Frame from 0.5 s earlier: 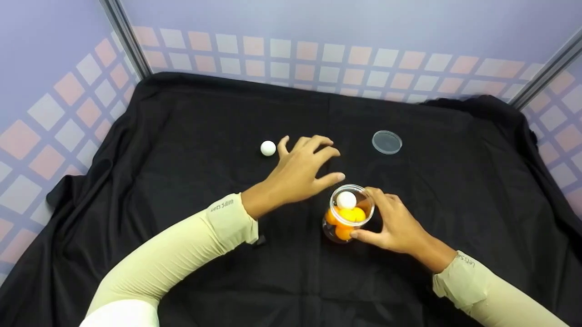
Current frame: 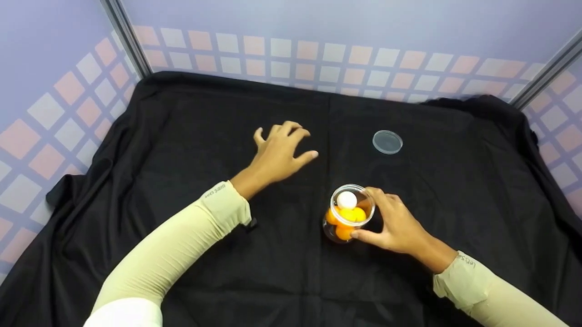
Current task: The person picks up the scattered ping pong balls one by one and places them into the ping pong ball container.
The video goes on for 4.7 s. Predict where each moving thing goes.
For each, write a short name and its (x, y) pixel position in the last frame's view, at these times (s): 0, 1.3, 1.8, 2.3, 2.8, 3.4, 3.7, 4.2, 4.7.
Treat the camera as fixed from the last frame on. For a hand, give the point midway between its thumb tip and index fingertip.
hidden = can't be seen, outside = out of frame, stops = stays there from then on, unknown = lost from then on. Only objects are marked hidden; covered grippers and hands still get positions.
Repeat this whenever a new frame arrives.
white ping pong ball: hidden (268, 148) (270, 147) (276, 145) (285, 146) (314, 153) (330, 160) (358, 185) (362, 192)
left hand: (310, 140) (269, 143) (269, 144) (276, 142) (286, 143) (313, 150) (330, 157) (356, 182) (362, 190)

